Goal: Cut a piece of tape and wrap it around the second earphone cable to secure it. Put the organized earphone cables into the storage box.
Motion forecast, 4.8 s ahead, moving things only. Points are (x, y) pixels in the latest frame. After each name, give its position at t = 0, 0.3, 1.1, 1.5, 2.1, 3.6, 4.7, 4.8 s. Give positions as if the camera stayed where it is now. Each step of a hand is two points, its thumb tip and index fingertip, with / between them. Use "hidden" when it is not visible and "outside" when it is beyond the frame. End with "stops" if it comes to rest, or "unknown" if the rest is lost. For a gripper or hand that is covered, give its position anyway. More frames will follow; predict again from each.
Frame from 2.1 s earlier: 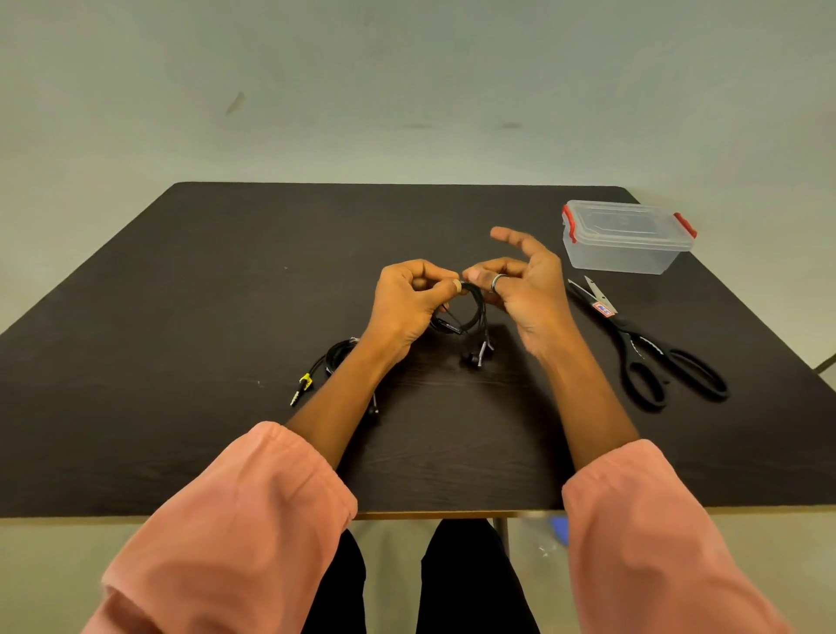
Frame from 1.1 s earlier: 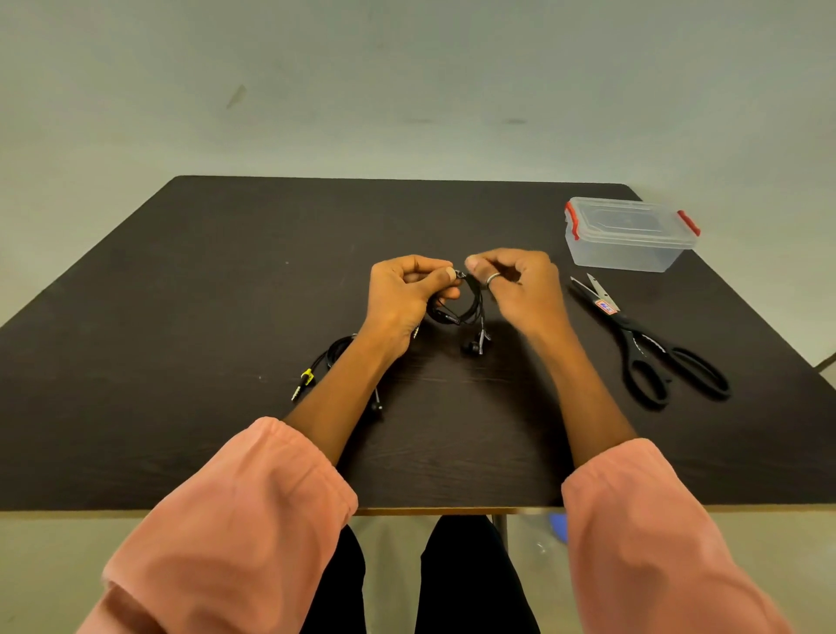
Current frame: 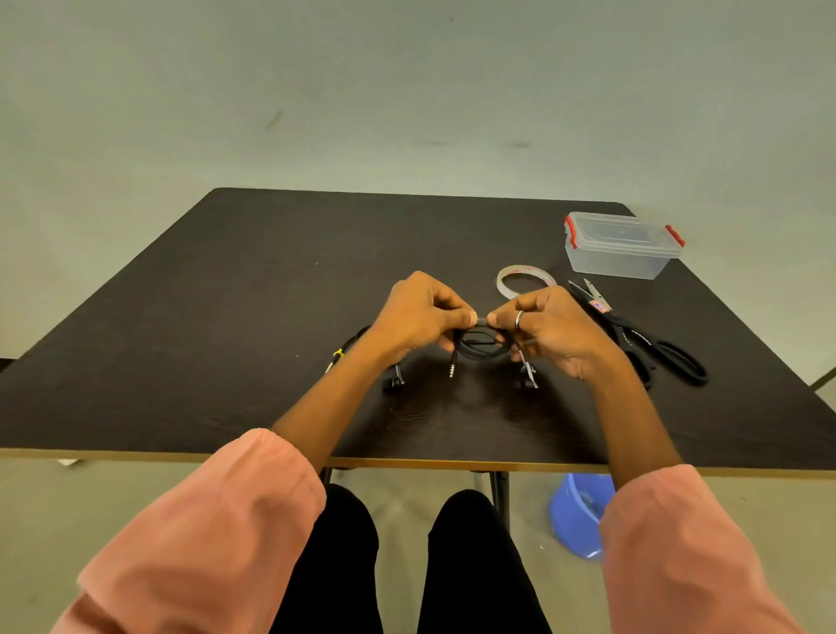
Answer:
coiled black earphones: (483, 344) (490, 358) (499, 365) stops
clear plastic box with red latches: (620, 254) (620, 254) (620, 250) (612, 239) (427, 261) (368, 289) (366, 280) (367, 281)
clear plastic lid: (624, 233) (624, 233) (625, 228) (618, 215) (428, 235) (363, 255) (448, 266) (447, 268)
left hand: (469, 318)/(469, 318) (462, 323)/(465, 322) (576, 236)/(582, 241) (570, 207)/(560, 215) (373, 231)/(375, 231) (355, 307)/(302, 239) (353, 305)/(314, 236) (349, 293)/(309, 232)
right hand: (493, 321)/(489, 328) (495, 330)/(502, 337) (668, 237)/(688, 242) (663, 224)/(671, 229) (486, 236)/(488, 245) (398, 280)/(400, 254) (505, 262)/(497, 274) (502, 274)/(487, 282)

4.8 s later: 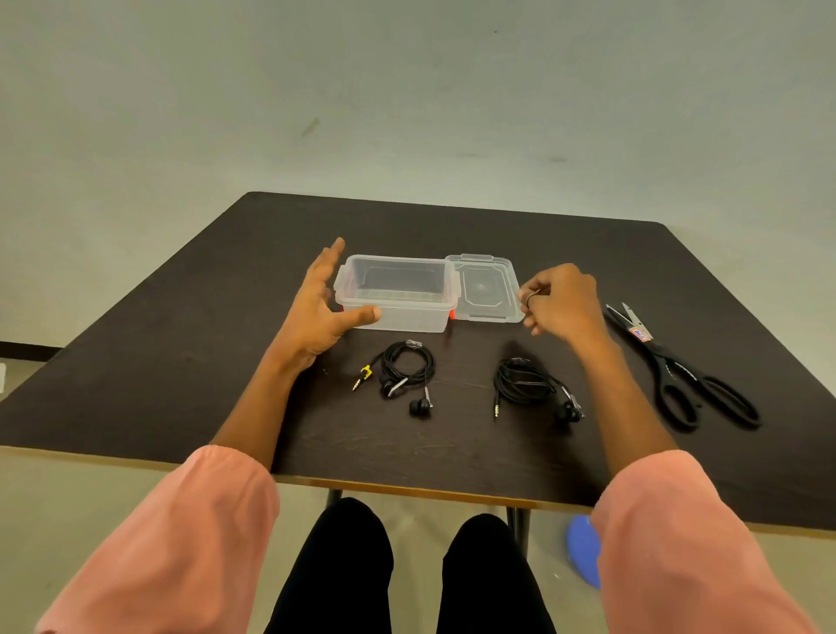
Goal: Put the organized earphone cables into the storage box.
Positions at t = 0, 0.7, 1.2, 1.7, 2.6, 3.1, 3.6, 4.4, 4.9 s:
coiled black earphones: (525, 383) (524, 382) (491, 278) (482, 252) (399, 219) (413, 290) (418, 304) stops
black earphones with yellow plug: (406, 366) (408, 371) (380, 264) (394, 280) (378, 301) stops
clear plastic lid: (485, 288) (485, 288) (485, 288) (485, 288) (485, 288) (485, 288) (485, 288) (491, 274) (505, 196)
left hand: (381, 309)/(343, 244) (411, 342)/(411, 337) (376, 234)/(367, 239) (380, 252)/(370, 259) (354, 263)/(350, 255) (350, 260)/(350, 254) (351, 246)/(353, 247) (461, 225)/(451, 239) (448, 109)/(456, 163)
right hand: (539, 296)/(522, 304) (523, 359)/(516, 361) (496, 252)/(485, 240) (493, 224)/(485, 213) (419, 214)/(420, 200) (431, 273)/(432, 268) (443, 263)/(439, 266) (520, 268)/(518, 267) (520, 179)/(524, 153)

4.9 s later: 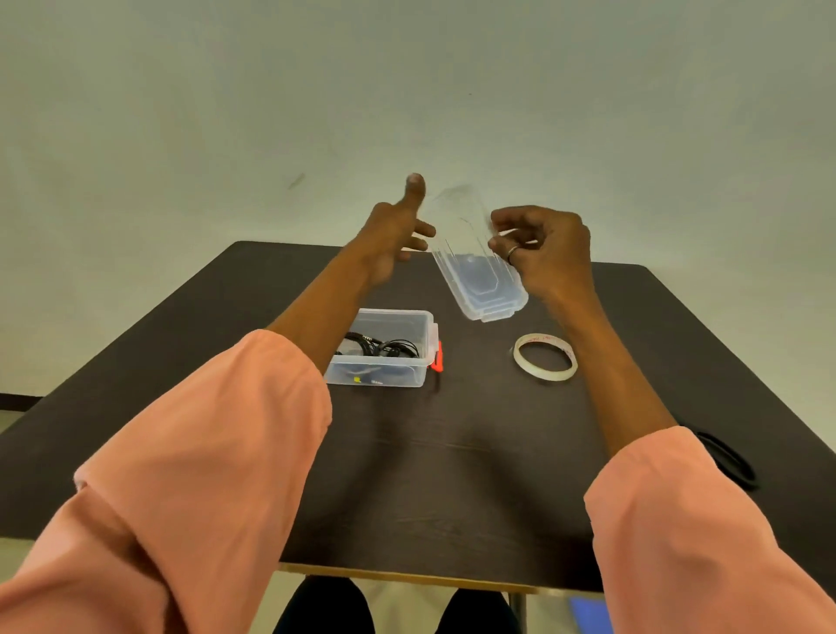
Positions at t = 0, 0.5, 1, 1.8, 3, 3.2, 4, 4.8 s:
coiled black earphones: (398, 350) (398, 350) (398, 350) (398, 350) (465, 317) (561, 303) (655, 327) (655, 327)
black earphones with yellow plug: (357, 349) (357, 349) (357, 349) (357, 349) (426, 315) (524, 299) (625, 324) (625, 324)
clear plastic box with red latches: (379, 349) (379, 349) (379, 349) (378, 354) (446, 301) (547, 289) (647, 312) (655, 320)
clear plastic lid: (475, 258) (389, 279) (362, 330) (369, 334) (448, 279) (554, 265) (652, 293) (658, 299)
roll of tape: (545, 357) (545, 357) (545, 357) (545, 357) (545, 357) (545, 357) (545, 357) (616, 382)
black-handled scissors: (705, 446) (705, 446) (705, 446) (705, 446) (705, 446) (705, 446) (705, 446) (737, 428)
left hand: (420, 171)/(432, 219) (349, 263)/(342, 266) (319, 316)/(316, 341) (325, 321)/(313, 335) (361, 247)/(394, 274) (455, 222)/(492, 258) (606, 273)/(589, 278) (627, 398)/(630, 387)
right hand: (493, 236)/(497, 211) (426, 276)/(435, 256) (423, 321)/(427, 334) (427, 329)/(440, 344) (500, 294)/(507, 287) (602, 281)/(607, 275) (701, 305)/(711, 304) (671, 391)/(702, 406)

